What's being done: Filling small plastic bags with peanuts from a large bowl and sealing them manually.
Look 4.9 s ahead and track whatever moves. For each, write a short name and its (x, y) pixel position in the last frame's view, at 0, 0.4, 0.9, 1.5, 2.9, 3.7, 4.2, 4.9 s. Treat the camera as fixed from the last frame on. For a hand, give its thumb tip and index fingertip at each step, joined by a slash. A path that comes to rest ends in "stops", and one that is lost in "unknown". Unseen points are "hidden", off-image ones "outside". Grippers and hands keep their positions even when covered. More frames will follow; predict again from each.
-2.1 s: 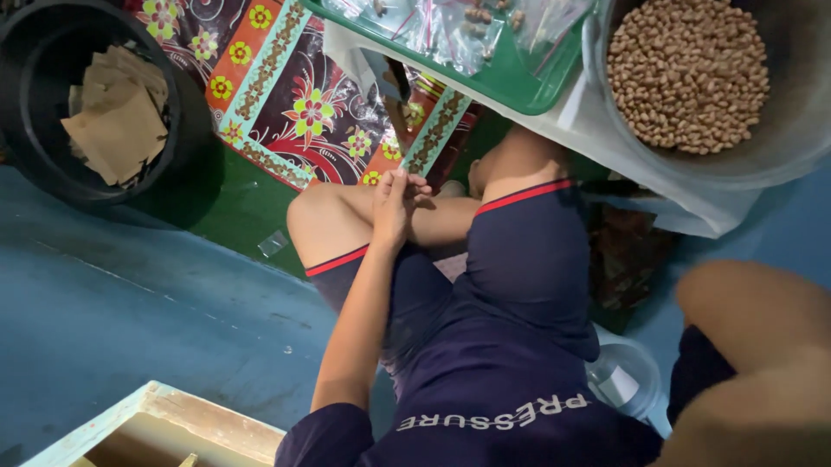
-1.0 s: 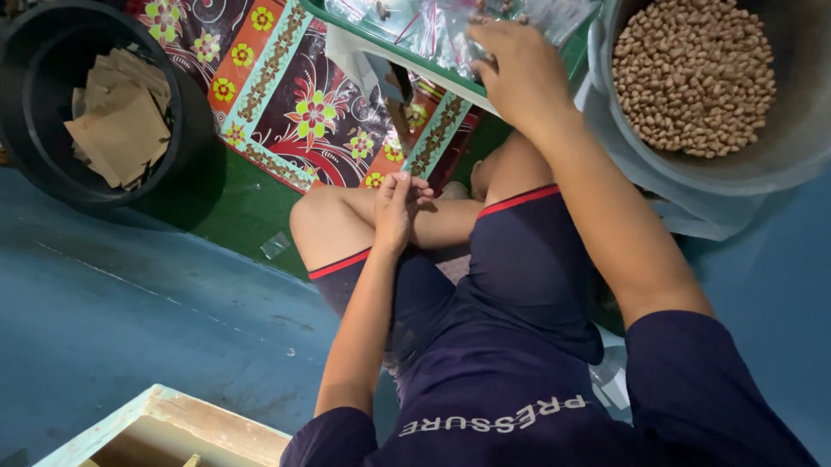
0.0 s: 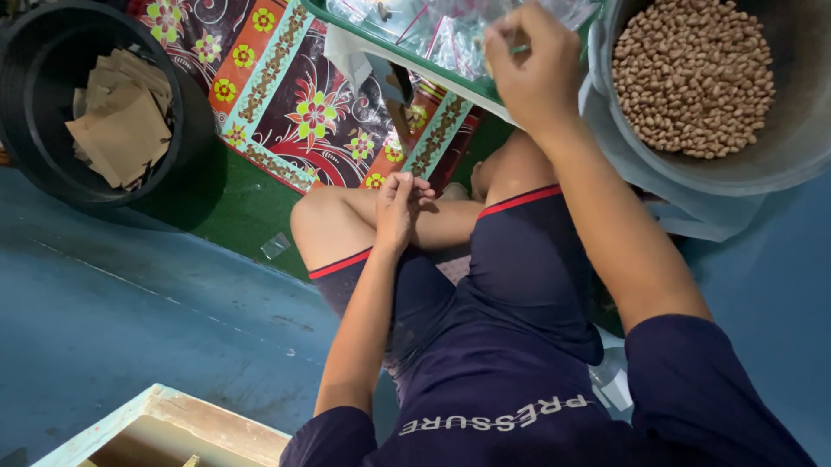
small clear zip bag: (504, 43) (411, 191) (418, 176) (419, 166) (422, 161) (433, 195) stops
left hand: (404, 176)/(413, 182) (377, 173)/(411, 174) (405, 177)/(406, 180) (405, 176)/(416, 182) (407, 177)/(412, 180) (434, 190)/(430, 190) stops
right hand: (490, 34)/(498, 37) (423, 187)/(418, 184) (431, 176)/(430, 166) (434, 163)/(437, 148) (440, 148)/(456, 128) (430, 185)/(430, 179) stops

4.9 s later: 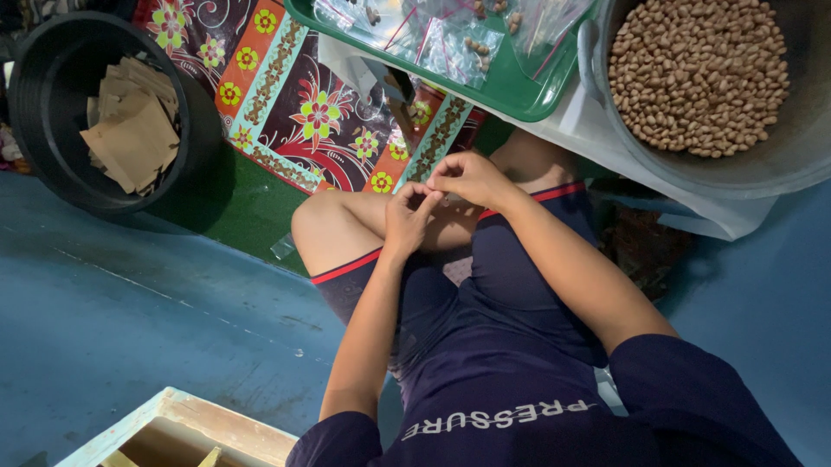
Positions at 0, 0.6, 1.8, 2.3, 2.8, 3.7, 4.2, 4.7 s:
left hand: (443, 195)/(436, 196) (444, 194)/(437, 195) (447, 197)/(438, 197) (447, 198)/(438, 197) (449, 200)/(438, 198) (429, 186)/(428, 189) stops

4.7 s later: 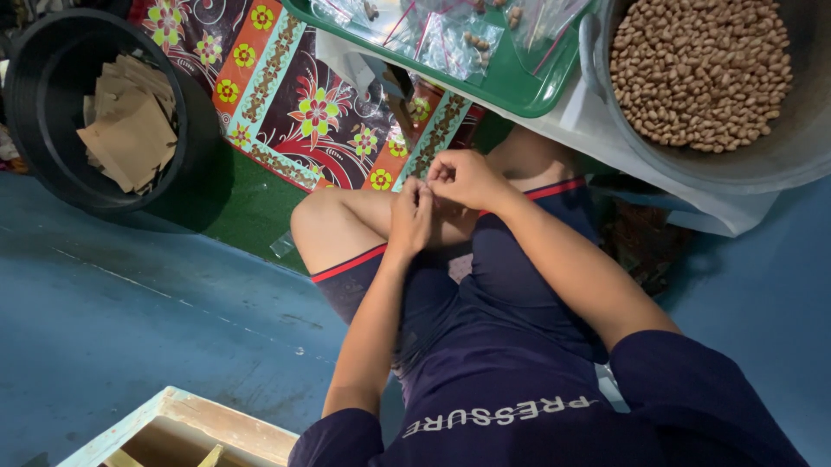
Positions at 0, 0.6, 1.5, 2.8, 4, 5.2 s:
small clear zip bag: (434, 196) (427, 191) (424, 168) (427, 169) (425, 212) hidden
left hand: (426, 188)/(429, 195) (421, 197)/(421, 185) (420, 182)/(403, 171) (421, 183)/(406, 173) (380, 173)/(394, 169) (386, 167)/(399, 168)
right hand: (433, 189)/(433, 182) (428, 193)/(423, 158) (442, 154)/(445, 143) (445, 147)/(448, 144) (465, 185)/(457, 178) unknown

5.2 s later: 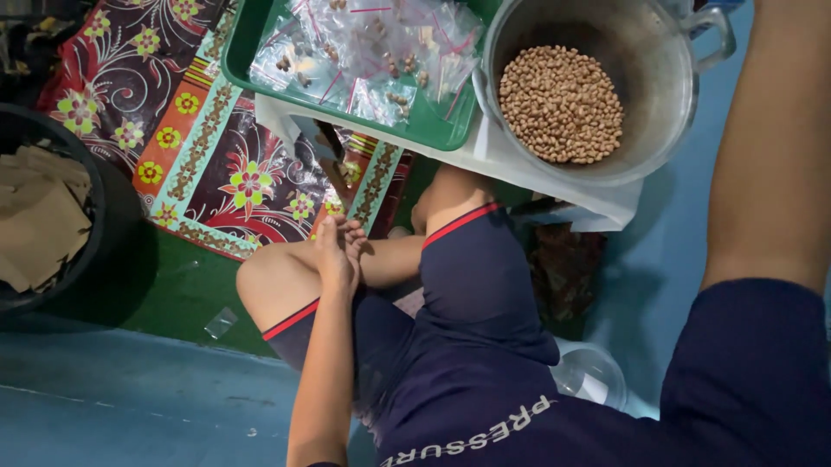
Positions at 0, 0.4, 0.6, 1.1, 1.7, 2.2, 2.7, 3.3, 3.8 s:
left hand: (325, 218)/(337, 217) (353, 222)/(354, 220) (384, 237)/(382, 231) (396, 250)/(394, 243) (348, 226)/(357, 219) (355, 233)/(343, 227) (369, 234)/(337, 214) (359, 234)/(357, 231) (367, 238)/(365, 231)

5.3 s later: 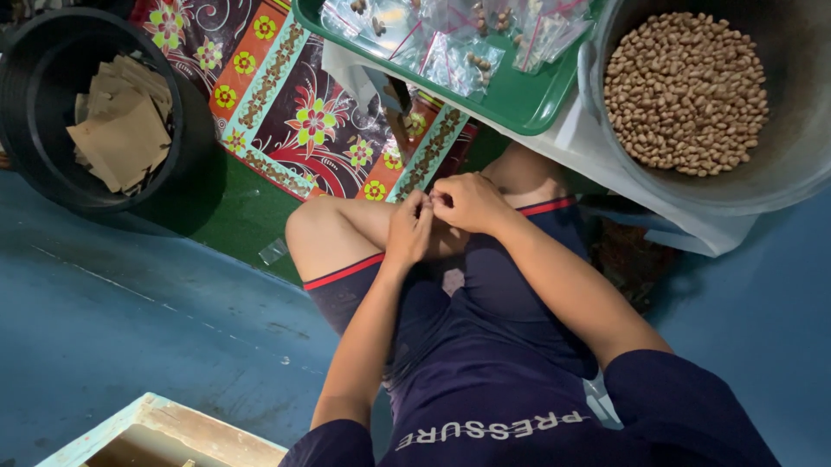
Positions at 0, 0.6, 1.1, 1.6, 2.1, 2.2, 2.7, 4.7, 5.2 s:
small clear zip bag: (431, 204) (431, 202) (431, 198) (438, 199) (433, 193) (430, 191) (428, 185) (712, 74) hidden
left hand: (430, 204)/(431, 209) (428, 203)/(428, 209) (425, 204)/(423, 209) (422, 203)/(416, 199) (420, 197)/(412, 194) (419, 193)/(412, 192) (418, 191)/(412, 190) (415, 192)/(419, 192) (419, 188)/(420, 189)
right hand: (437, 201)/(448, 204) (436, 200)/(447, 205) (441, 196)/(453, 200) (431, 174)/(446, 150) (441, 182)/(436, 165) (441, 181)/(437, 160) (446, 167)/(444, 159) outside/(823, 82) unknown

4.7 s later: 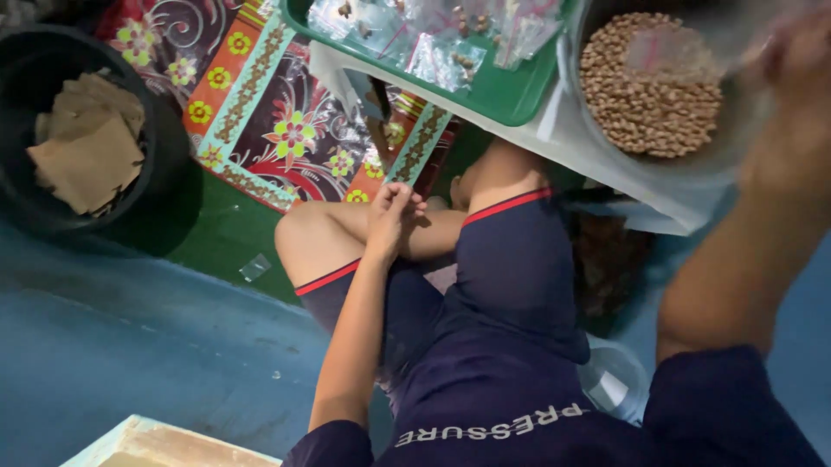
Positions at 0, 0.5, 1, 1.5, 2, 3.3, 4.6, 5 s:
left hand: (403, 190)/(407, 190) (407, 187)/(408, 188) (412, 187)/(413, 187) (411, 198)/(412, 196) (419, 200)/(420, 198) (406, 198)/(405, 195) (403, 202)/(402, 207) (399, 202)/(403, 207)

